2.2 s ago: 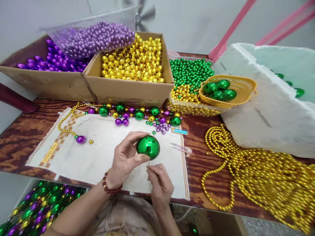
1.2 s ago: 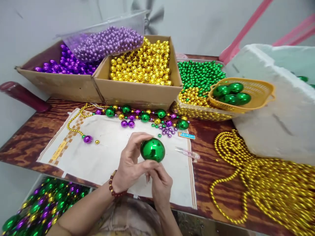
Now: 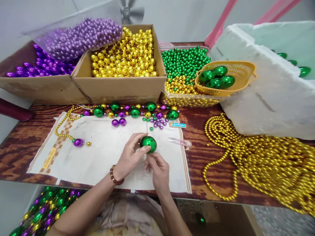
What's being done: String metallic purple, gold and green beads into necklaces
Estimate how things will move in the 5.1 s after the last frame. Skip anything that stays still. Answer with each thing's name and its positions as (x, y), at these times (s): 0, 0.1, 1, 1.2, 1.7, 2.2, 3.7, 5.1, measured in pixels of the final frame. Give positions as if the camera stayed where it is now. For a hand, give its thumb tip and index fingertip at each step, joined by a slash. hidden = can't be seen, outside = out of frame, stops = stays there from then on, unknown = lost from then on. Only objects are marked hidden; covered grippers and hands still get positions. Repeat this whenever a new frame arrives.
large green metallic bead: (148, 144) (150, 145) (167, 152) (162, 154) (156, 157) (157, 157) (160, 151) (99, 142)
long threaded beading needle: (147, 133) (149, 134) (161, 140) (157, 142) (152, 145) (151, 146) (161, 140) hidden
small lavender bead: hidden hidden (161, 123) (155, 125) (143, 126) (146, 127) (166, 142) hidden
left hand: (149, 145)/(148, 135) (151, 146)/(151, 138) (158, 125)/(157, 122) (150, 124)/(152, 123) (140, 121)/(146, 126) (142, 122)/(147, 127) (163, 137)/(162, 139) (104, 143)/(105, 143)
right hand: (148, 154)/(145, 156) (149, 158)/(147, 157) (166, 163)/(165, 168) (164, 166)/(162, 171) (162, 170)/(161, 177) (162, 169)/(161, 177) (155, 160)/(153, 165) unknown

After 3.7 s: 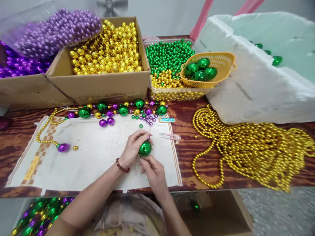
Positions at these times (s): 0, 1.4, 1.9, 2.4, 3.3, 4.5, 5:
large green metallic bead: (145, 148) (85, 145) (80, 152) (75, 151) stops
long threaded beading needle: (148, 136) hidden hidden hidden (159, 144) (139, 150) (138, 155)
small lavender bead: (148, 139) hidden hidden hidden (87, 149) stops
medium gold metallic bead: hidden hidden hidden hidden (136, 70) (127, 134) (127, 133)
left hand: (149, 134)/(150, 136) (92, 145)/(93, 145) (88, 149)/(90, 148) (120, 133)/(121, 131) (137, 67)/(137, 63) (125, 129)/(129, 126) (125, 130)/(128, 127)

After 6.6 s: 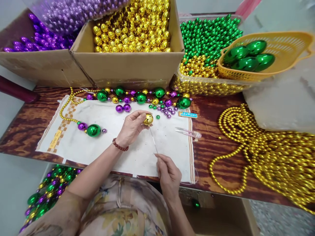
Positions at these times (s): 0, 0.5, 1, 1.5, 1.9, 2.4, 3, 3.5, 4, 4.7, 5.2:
long threaded beading needle: (154, 140) (154, 148) (151, 147) (152, 144) (152, 146) (149, 146) (150, 136) (166, 133) (181, 133) (158, 136) (150, 137)
medium gold metallic bead: (148, 119) (153, 130) (148, 127) (152, 127) (151, 127) (148, 125) (151, 132) (167, 140) (179, 143) (161, 147) (154, 148)
small green metallic bead: (158, 117) (158, 117) (158, 117) (158, 117) (158, 117) (158, 117) (158, 117) (158, 117) (155, 116) (151, 116) (144, 117)
left hand: (148, 114)/(150, 115) (157, 134)/(156, 122) (152, 127)/(150, 121) (149, 132)/(154, 117) (153, 130)/(152, 119) (152, 127)/(150, 118) (157, 137)/(155, 123) (161, 139)/(165, 136) (167, 116)/(168, 113) (151, 115)/(153, 114) (143, 115)/(146, 113)
right hand: (159, 159)/(154, 156) (155, 158)/(150, 156) (152, 160)/(146, 158) (153, 155)/(148, 153) (153, 158)/(146, 157) (151, 159)/(144, 157) (153, 152)/(146, 151) (165, 148)/(162, 148) (177, 152)/(173, 151) (164, 158)/(160, 158) (157, 157)/(153, 160)

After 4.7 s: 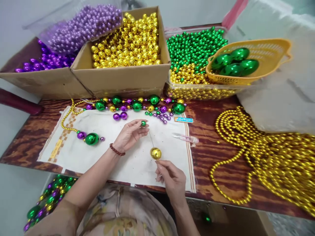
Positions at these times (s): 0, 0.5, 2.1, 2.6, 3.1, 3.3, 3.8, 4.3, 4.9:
long threaded beading needle: (152, 142) (145, 144) (136, 127) (143, 128) (142, 128) (138, 130) (136, 140) (138, 141) (142, 141)
medium gold metallic bead: (156, 153) (148, 155) (138, 138) (143, 140) (143, 141) (141, 143) (141, 153) (143, 153) (145, 153)
small green metallic bead: (144, 123) (137, 124) (138, 134) (144, 134) (143, 135) (140, 137) (139, 145) (140, 146) (144, 146)
medium purple metallic bead: hidden hidden hidden hidden hidden (100, 94) (125, 122) (126, 122) (132, 127)
left hand: (143, 123)/(146, 122) (136, 123)/(139, 120) unknown
right hand: (159, 164)/(155, 165) (151, 164)/(148, 167) (136, 142)/(136, 148) (141, 147)/(140, 151) (142, 148)/(141, 151) (141, 151)/(140, 153) (145, 163)/(142, 163) (147, 164)/(143, 164) (146, 160)/(143, 163)

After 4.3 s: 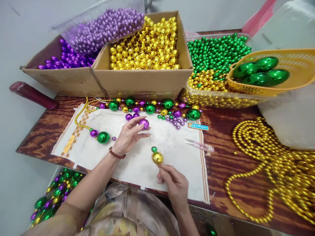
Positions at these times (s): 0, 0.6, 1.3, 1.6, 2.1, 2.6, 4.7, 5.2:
long threaded beading needle: (152, 144) (156, 145) (152, 143) (155, 145) (156, 152) (152, 138) hidden (198, 157)
medium gold metallic bead: (157, 158) (159, 158) (152, 156) (157, 157) (156, 160) (154, 152) hidden hidden
medium purple metallic bead: (144, 125) (152, 131) (150, 132) (153, 133) (154, 139) (152, 132) (136, 139) (136, 139)
left hand: (145, 125)/(146, 117) (152, 135)/(151, 123) (153, 133)/(151, 125) (156, 137)/(154, 126) (163, 147)/(158, 131) (153, 127)/(155, 126) (149, 133)/(152, 124) (208, 75)/(209, 78)
right hand: (162, 169)/(158, 169) (160, 165)/(157, 167) (154, 166)/(150, 165) (157, 162)/(155, 165) (157, 164)/(153, 166) (155, 158)/(153, 162) outside (195, 170)/(186, 167)

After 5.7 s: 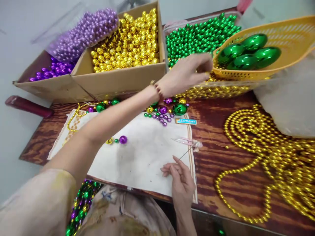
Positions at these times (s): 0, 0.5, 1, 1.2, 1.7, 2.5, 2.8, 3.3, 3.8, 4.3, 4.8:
long threaded beading needle: (183, 155) (149, 155) (146, 156) (146, 155) (158, 141) (171, 151) (177, 150) (199, 141) (193, 129) (179, 140) (143, 149)
small gold metallic bead: hidden (137, 137) (133, 135) (133, 135) (156, 156) (171, 166) (175, 166) (185, 155) (175, 142) (170, 153) (146, 164)
large green metallic bead: hidden hidden hidden hidden hidden hidden (262, 40) (157, 149) (155, 157) (148, 148) (128, 123)
left hand: (201, 65)/(203, 76) (137, 134)/(141, 135) (132, 129)/(138, 133) (132, 131)/(139, 133) (154, 123)/(158, 126) (267, 64)/(246, 57) (275, 33)/(265, 32) (156, 153)/(161, 139) (156, 168)/(156, 149) (148, 156)/(150, 142) (123, 121)/(128, 111)
right hand: (172, 165)/(172, 158) (154, 173)/(150, 170) (154, 179)/(150, 175) (154, 177)/(149, 173) (156, 165)/(153, 162) (174, 171)/(163, 172) (177, 172)/(168, 172) (179, 159)/(176, 157) (168, 148)/(168, 147) (165, 157)/(164, 154) (147, 170)/(144, 169)

